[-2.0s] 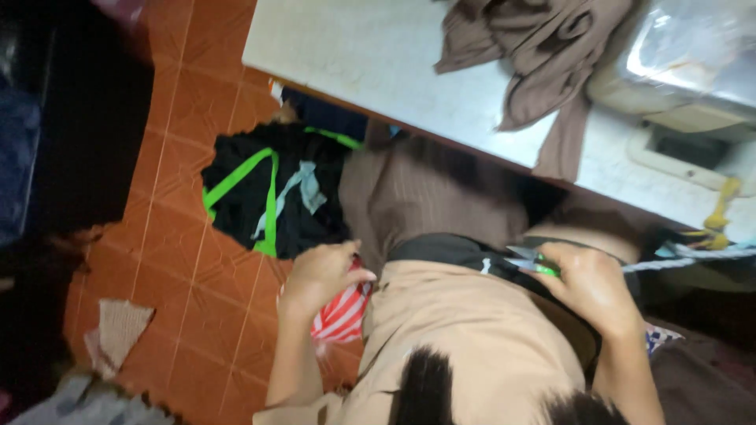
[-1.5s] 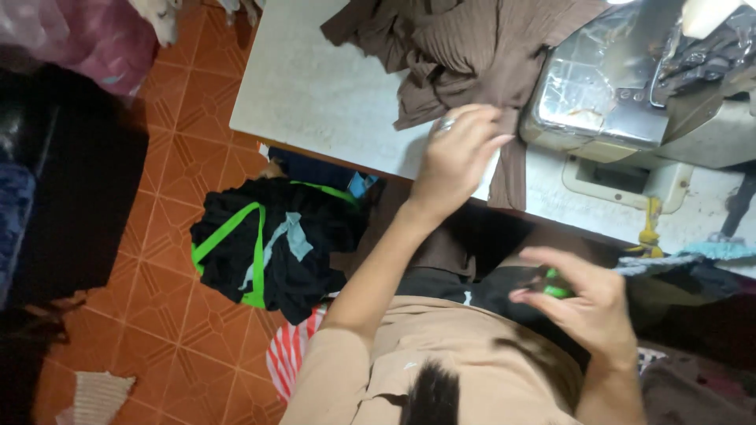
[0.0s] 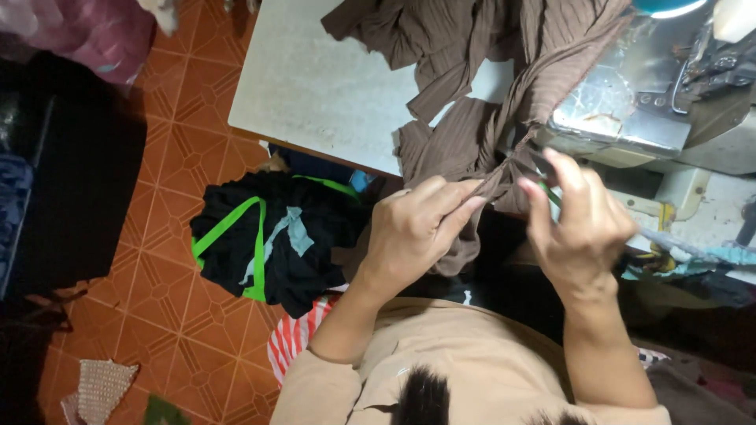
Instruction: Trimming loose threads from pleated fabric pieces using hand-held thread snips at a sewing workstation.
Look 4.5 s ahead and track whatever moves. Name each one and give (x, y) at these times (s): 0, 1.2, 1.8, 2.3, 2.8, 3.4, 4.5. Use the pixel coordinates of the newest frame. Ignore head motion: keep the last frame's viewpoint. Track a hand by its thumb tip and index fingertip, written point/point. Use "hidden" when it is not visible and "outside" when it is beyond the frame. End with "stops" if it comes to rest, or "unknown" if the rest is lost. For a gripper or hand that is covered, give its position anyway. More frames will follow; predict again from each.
green-handled thread snips: (545, 189) (511, 269) (529, 290) (570, 311) (442, 216) (446, 222) (467, 162)
brown pleated fabric piece: (461, 165) (381, 226) (418, 244) (418, 244) hidden hidden hidden
brown pleated fabric piece: hidden hidden hidden hidden (391, 189) (403, 205) (404, 211)
left hand: (481, 199)/(477, 183) (322, 274)/(333, 263) (593, 150)/(575, 87) unknown
right hand: (524, 177)/(549, 153) (509, 265)/(503, 256) (525, 292)/(511, 277) (540, 316)/(542, 285) (428, 219)/(447, 203) (436, 228)/(448, 210) (456, 161)/(472, 152)

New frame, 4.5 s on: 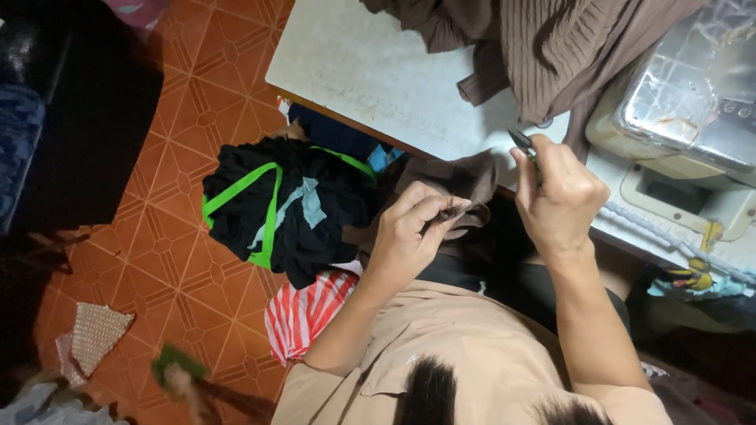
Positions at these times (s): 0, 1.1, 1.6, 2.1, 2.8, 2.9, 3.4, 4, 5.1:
green-handled thread snips: (528, 152) (547, 287) (570, 288) (572, 296) (435, 203) (428, 202) (462, 107) (467, 187) (540, 303)
brown pleated fabric piece: (451, 195) (436, 223) (434, 234) (434, 234) (434, 234) (434, 234) hidden hidden hidden
brown pleated fabric piece: hidden hidden hidden outside (401, 157) (403, 155) (428, 172) (441, 193) (429, 223)
left hand: (457, 212)/(465, 198) (360, 267)/(348, 262) (600, 72)/(598, 62) outside (385, 216)/(385, 213) (395, 222)/(396, 218) (434, 152)/(410, 141) (438, 189)/(437, 186) (380, 297)/(374, 294)
right hand: (517, 149)/(535, 142) (544, 282)/(543, 279) (555, 285)/(551, 270) (550, 287)/(542, 276) (436, 207)/(441, 187) (429, 208)/(434, 185) (465, 123)/(475, 103) (440, 209)/(439, 145) (537, 311)/(544, 305)

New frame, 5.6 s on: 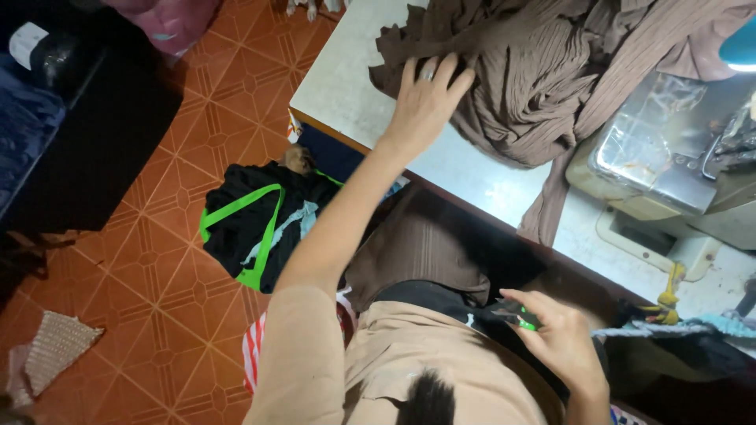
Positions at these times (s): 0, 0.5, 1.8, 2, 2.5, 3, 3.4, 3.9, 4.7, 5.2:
green-handled thread snips: (519, 316) (528, 314) (527, 188) (504, 190) (455, 201) (488, 199) (497, 197) (451, 181) (556, 243) (621, 282)
brown pleated fabric piece: hidden (422, 77) (418, 84) (392, 128) (372, 128) (425, 138) (444, 124) (394, 151) (442, 210) (422, 202)
left hand: (441, 89)/(465, 72) (367, 45)/(367, 51) (335, 140)/(352, 148) (356, 184)/(366, 169) (391, 189)/(399, 181) (450, 219)/(473, 157) (436, 222)/(465, 162) (401, 236)/(430, 198) (356, 249)/(374, 222) (310, 209)/(326, 202)
right hand: (514, 320)/(504, 294) (520, 315)/(506, 287) (519, 173)/(520, 141) (499, 188)/(493, 156) (425, 216)/(454, 162) (492, 200)/(495, 187) (498, 198)/(503, 187) (457, 186)/(457, 169) (565, 321)/(556, 316) (595, 251)/(595, 258)

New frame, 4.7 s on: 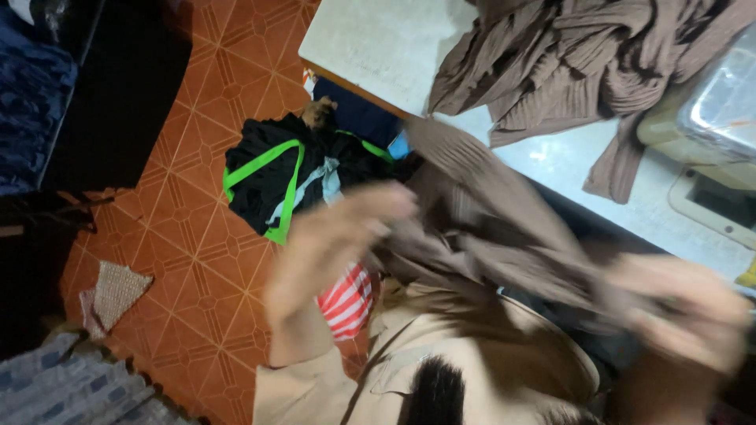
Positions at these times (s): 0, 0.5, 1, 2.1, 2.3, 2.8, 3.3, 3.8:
green-handled thread snips: (617, 218) (694, 263) (581, 276) (554, 196) (532, 184) (596, 183) (580, 169) (553, 144)
brown pleated fabric piece: (496, 230) (462, 196) (529, 249) stops
brown pleated fabric piece: hidden hidden (480, 69) (511, 115) (510, 108) (514, 88) (506, 107) (511, 118)
left hand: (379, 239)/(400, 210) (326, 184)/(344, 176) (423, 147)/(415, 159) (493, 202)/(495, 184) (499, 203)/(501, 183) (545, 156)/(528, 107) (508, 147)/(521, 133) (496, 153)/(513, 146)
right hand: (625, 316)/(611, 306) (663, 225)/(663, 234) (579, 285)/(570, 270) (553, 203)/(565, 182) (535, 191)/(543, 173) (582, 182)/(605, 162) (565, 171)/(598, 158) (544, 153)/(570, 133)

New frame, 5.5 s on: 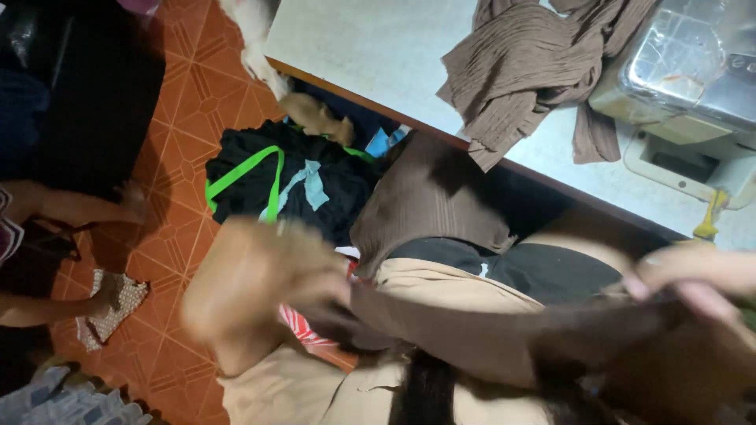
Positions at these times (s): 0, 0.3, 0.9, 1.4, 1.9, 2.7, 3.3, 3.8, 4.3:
green-handled thread snips: hidden (669, 219) (574, 251) (568, 256) (545, 256) (503, 175) (523, 259) (472, 175) (520, 165)
brown pleated fabric piece: (496, 331) (479, 187) (462, 211) (462, 211) (462, 211) (462, 211) hidden hidden hidden
brown pleated fabric piece: hidden hidden hidden (432, 36) (398, 42) (418, 140) (449, 166) (429, 162) (440, 184)
left hand: (353, 282)/(339, 274) (338, 163)/(344, 157) (496, 175)/(492, 108) outside (460, 95)/(464, 83) (346, 128)/(342, 118) (464, 172)/(461, 157) (440, 186)/(430, 184) (465, 168)/(442, 129)
right hand: (653, 254)/(620, 266) (616, 191)/(632, 200) (560, 255)/(549, 243) (547, 256)/(546, 244) (547, 257)/(524, 240) (523, 169)/(515, 166) (526, 250)/(504, 233) (475, 178)/(478, 162) (504, 164)/(517, 144)

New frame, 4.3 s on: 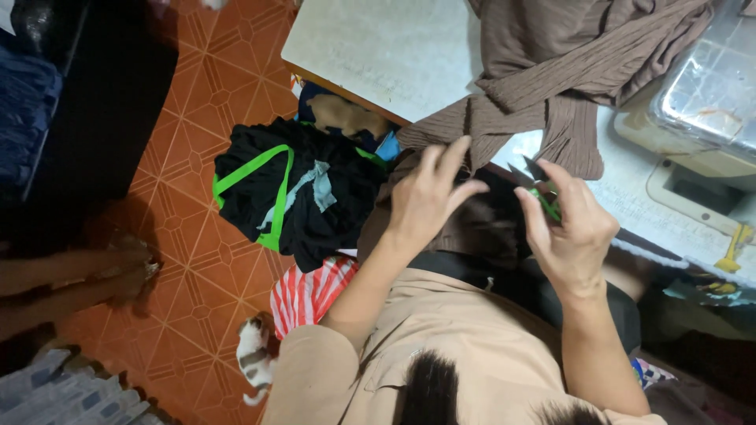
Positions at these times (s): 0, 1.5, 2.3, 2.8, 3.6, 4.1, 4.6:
green-handled thread snips: (540, 188) (623, 241) (683, 297) (641, 218) (554, 263) (570, 287) (584, 271)
brown pleated fabric piece: (455, 201) (499, 247) (508, 214) (455, 205) (459, 232) stops
brown pleated fabric piece: hidden (542, 88) (542, 88) (542, 88) (542, 88) (576, 29) (488, 71)
left hand: (481, 184)/(460, 144) (471, 256)/(460, 233) (395, 258)/(403, 224) (309, 162)/(337, 131) (472, 172)/(450, 144) outside/(485, 2) (384, 144)/(408, 118)
right hand: (523, 185)/(538, 166) (559, 241)/(563, 236) (641, 274)/(663, 278) (611, 200)/(630, 207) (554, 269)/(537, 243) (567, 288)/(553, 266) (571, 274)/(563, 244)

